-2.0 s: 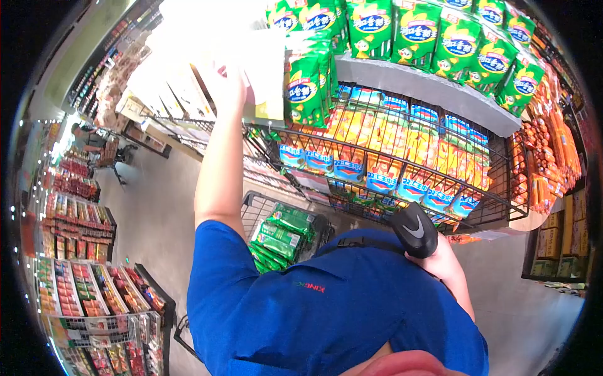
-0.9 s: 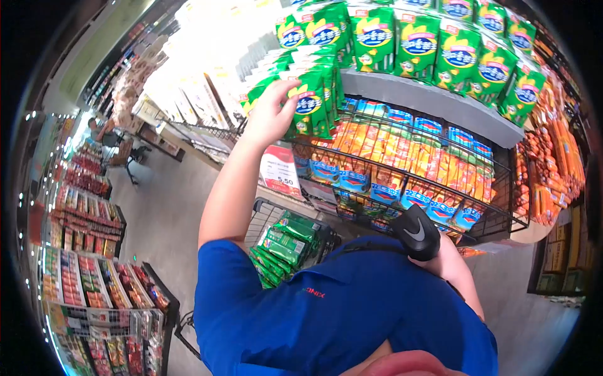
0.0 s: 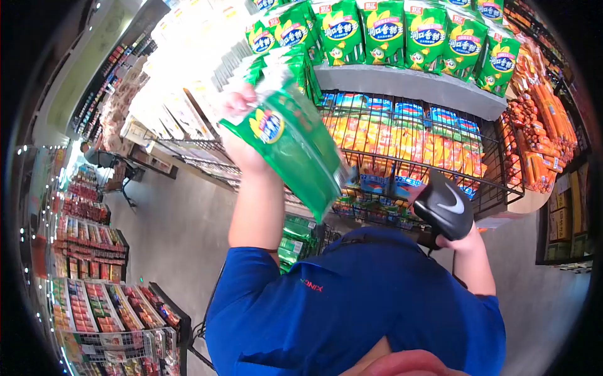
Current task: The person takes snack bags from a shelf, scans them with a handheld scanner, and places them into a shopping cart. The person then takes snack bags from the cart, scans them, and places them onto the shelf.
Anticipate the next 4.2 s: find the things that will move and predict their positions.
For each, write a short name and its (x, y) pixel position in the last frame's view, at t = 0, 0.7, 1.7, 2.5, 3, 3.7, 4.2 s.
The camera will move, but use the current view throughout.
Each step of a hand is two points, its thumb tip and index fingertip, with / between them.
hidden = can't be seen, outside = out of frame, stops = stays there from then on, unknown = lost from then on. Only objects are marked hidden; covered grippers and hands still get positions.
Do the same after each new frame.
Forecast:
black handheld barcode scanner: (445, 207) (406, 209) (348, 223) (335, 224) (339, 223) (398, 196) (414, 189)
green snack bag: (287, 149) (343, 175) (283, 191) (280, 235) (289, 227) stops
green snack bag: (287, 70) (287, 70) (287, 70) (287, 70) (287, 70) (287, 70) (313, 72)
left hand: (240, 107)/(242, 113) (287, 176)/(311, 145) (286, 205)/(294, 188) (279, 233)/(278, 234) (295, 229)/(298, 245) (278, 112)/(276, 104) (280, 81)/(278, 72)
right hand: (436, 244)/(428, 184) (390, 247)/(371, 194) (353, 251)/(343, 215) (340, 248)/(334, 227) (342, 245)/(338, 224) (403, 218)/(388, 188) (418, 215)/(406, 183)

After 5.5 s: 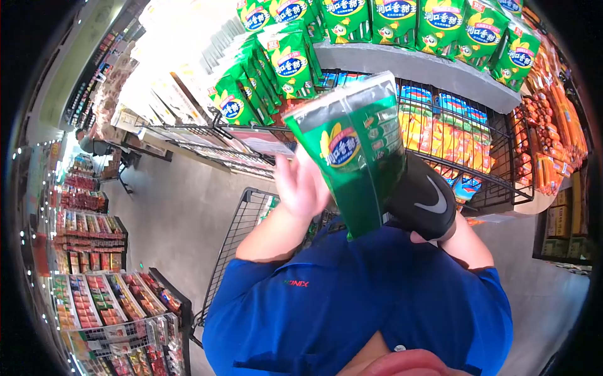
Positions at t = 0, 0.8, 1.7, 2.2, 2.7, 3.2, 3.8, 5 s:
black handheld barcode scanner: (422, 197) (382, 205) (377, 195) (387, 196) (398, 201) (435, 207) (450, 203) (351, 192)
green snack bag: (353, 150) (276, 161) (258, 255) (268, 234) stops
green snack bag: (289, 62) (289, 62) (289, 62) (289, 62) (289, 62) (295, 63) (295, 69) (259, 172)
left hand: (283, 156)/(329, 106) (285, 188)/(301, 157) (266, 252)/(267, 252) (273, 232)/(272, 242) (246, 205)/(247, 210) (283, 45)/(281, 28) (265, 52)/(260, 53) (260, 183)/(267, 162)
right hand: (401, 244)/(378, 183) (388, 242)/(367, 197) (379, 229)/(368, 196) (387, 225)/(382, 196) (395, 230)/(391, 192) (425, 237)/(425, 194) (437, 233)/(441, 191) (360, 231)/(344, 183)

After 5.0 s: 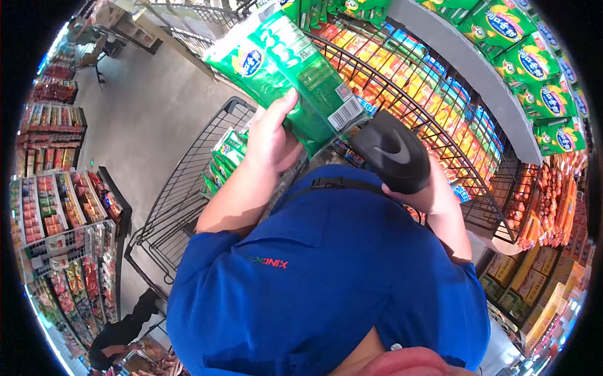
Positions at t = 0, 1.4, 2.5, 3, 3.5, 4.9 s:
black handheld barcode scanner: (391, 152) (390, 159) (436, 186) (453, 214) (484, 204) (350, 156)
green snack bag: (287, 80) (246, 145) (276, 157) stops
green snack bag: outside outside outside outside (425, 50) (256, 90)
left hand: (294, 92)/(309, 72) (245, 141)/(243, 141) (360, 2)/outside outside outside (261, 111)/(286, 97)
right hand: (383, 198)/(385, 138) (382, 188)/(383, 166) (425, 213)/(427, 173) (435, 238)/(447, 206) (464, 229)/(471, 182) (346, 194)/(349, 145)

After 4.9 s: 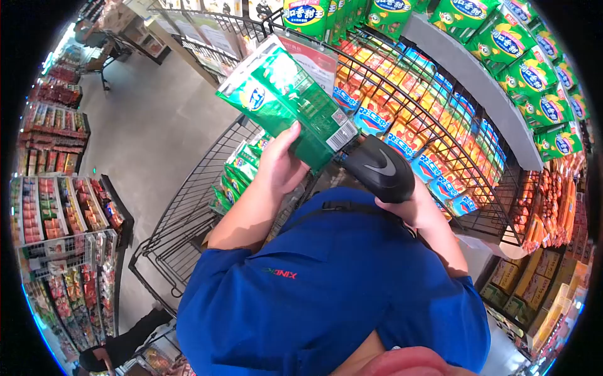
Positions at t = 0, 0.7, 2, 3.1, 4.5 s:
black handheld barcode scanner: (379, 168) (348, 164) (369, 163) (461, 224) (438, 170)
green snack bag: (287, 102) (265, 124) (249, 167) stops
green snack bag: hidden hidden hidden (411, 19) (389, 106)
left hand: (297, 122)/(318, 110) (276, 138)/(287, 124) (236, 147)/(228, 148) outside (398, 158)/(403, 132)
right hand: (375, 204)/(377, 158) (352, 203)/(340, 173) (367, 194)/(363, 167) (444, 249)/(456, 218) (430, 213)/(428, 151)

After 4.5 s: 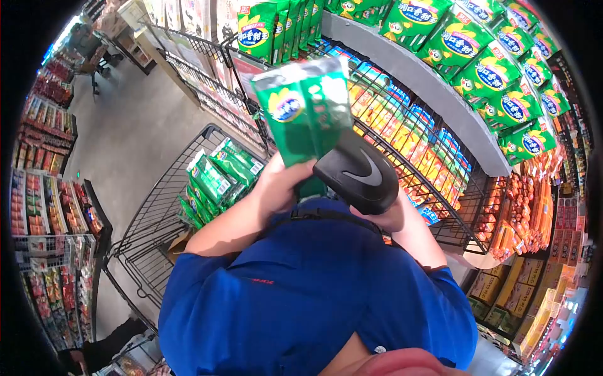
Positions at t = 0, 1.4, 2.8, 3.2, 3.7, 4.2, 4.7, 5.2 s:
black handheld barcode scanner: (358, 172) (337, 171) (280, 190) (279, 191) (283, 190) (324, 190) (381, 211) (407, 228)
green snack bag: (304, 115) (230, 131) (190, 200) (196, 201) (187, 213) stops
green snack bag: (253, 33) (253, 33) (253, 33) (253, 33) (253, 33) (253, 33) (253, 33) (268, 26)
left hand: (315, 163)/(324, 139) (240, 150)/(241, 133) (196, 211)/(184, 209) (201, 206)/(191, 209) (206, 230)/(200, 228) (206, 207)/(207, 212) (276, 47)/(281, 32) (243, 2)/outside
right hand: (350, 215)/(347, 155) (335, 205)/(330, 167) (282, 213)/(281, 193) (281, 216)/(280, 200) (285, 214)/(282, 197) (325, 216)/(320, 193) (370, 236)/(381, 200) (392, 247)/(404, 226)

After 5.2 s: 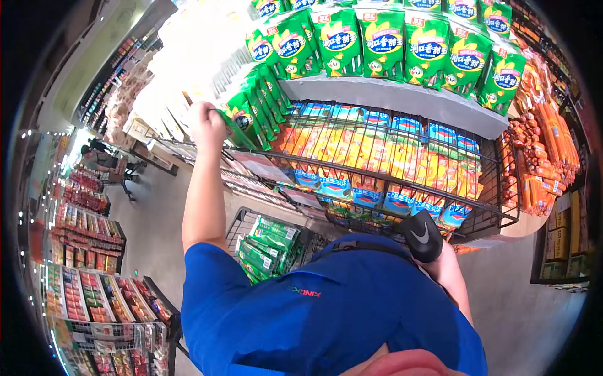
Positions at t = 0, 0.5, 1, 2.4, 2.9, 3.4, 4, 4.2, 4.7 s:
black handheld barcode scanner: (422, 236) (395, 206) (345, 206) (320, 224) (304, 236) (303, 245) (324, 240) (326, 242) (328, 244)
green snack bag: (239, 120) (288, 185) (314, 184) (236, 282) (283, 306) (302, 287) (315, 268) stops
left hand: (210, 112)/(212, 110) (225, 162)/(234, 155) (264, 220)/(270, 202) (236, 286)/(234, 281) (281, 315)/(277, 312) (295, 299)/(291, 294) (305, 278)/(302, 273) (305, 276)/(302, 271) (304, 282)/(303, 278)
right hand: (413, 260)/(419, 236) (392, 241)/(359, 191) (359, 239)/(332, 203) (331, 241)/(319, 229) (315, 257)/(305, 239) (312, 265)/(304, 249) (327, 261)/(326, 242) (330, 261)/(327, 246) (330, 265)/(329, 248)

